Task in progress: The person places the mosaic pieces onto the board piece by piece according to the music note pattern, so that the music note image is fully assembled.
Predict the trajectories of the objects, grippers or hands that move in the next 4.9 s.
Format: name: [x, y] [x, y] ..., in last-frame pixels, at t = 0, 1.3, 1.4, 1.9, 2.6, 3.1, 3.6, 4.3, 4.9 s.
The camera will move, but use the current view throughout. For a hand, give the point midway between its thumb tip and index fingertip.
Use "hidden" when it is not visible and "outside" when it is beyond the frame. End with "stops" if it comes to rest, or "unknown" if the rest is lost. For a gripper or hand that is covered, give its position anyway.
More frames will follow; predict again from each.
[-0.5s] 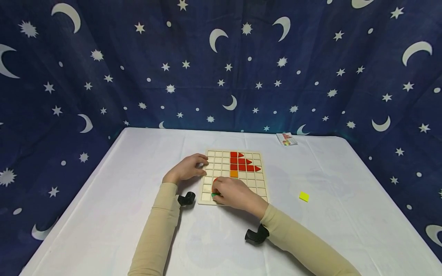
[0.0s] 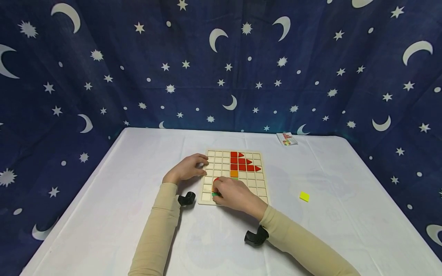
yellow square mosaic piece: [305, 197] [305, 197] [305, 197] [305, 197] [305, 197] [303, 193] [300, 188] [299, 186] [278, 179]
right hand: [217, 197] [222, 193] [229, 187] [283, 181] [311, 200] [306, 197] [303, 192] [302, 190] [279, 183]

